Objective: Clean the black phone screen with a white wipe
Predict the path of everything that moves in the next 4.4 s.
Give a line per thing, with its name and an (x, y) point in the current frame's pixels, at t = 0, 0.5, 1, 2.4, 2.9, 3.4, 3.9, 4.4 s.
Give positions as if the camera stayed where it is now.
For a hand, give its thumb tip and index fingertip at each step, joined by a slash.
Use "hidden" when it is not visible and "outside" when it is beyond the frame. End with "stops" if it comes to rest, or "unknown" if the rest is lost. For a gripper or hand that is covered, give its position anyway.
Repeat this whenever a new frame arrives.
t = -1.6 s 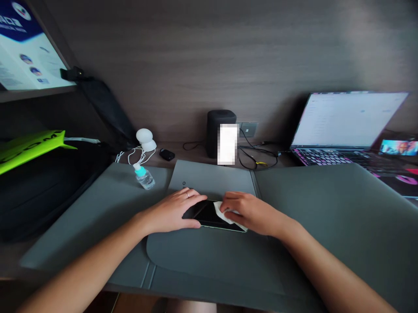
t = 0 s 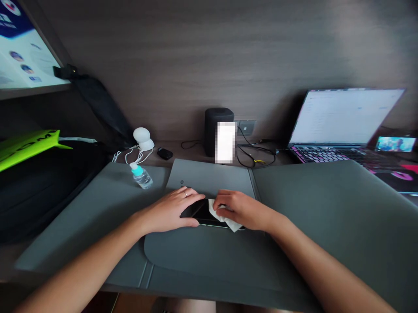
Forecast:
white wipe: (225, 217) (209, 220) (216, 222) (261, 199) stops
black phone: (206, 212) (193, 212) (198, 209) (208, 213) stops
right hand: (218, 212)/(217, 217) (208, 215)/(204, 218) (212, 217)/(206, 222) (214, 229)/(208, 201) (213, 230)/(206, 201) (207, 225)/(204, 201) (207, 226)/(203, 200) (208, 230)/(204, 198)

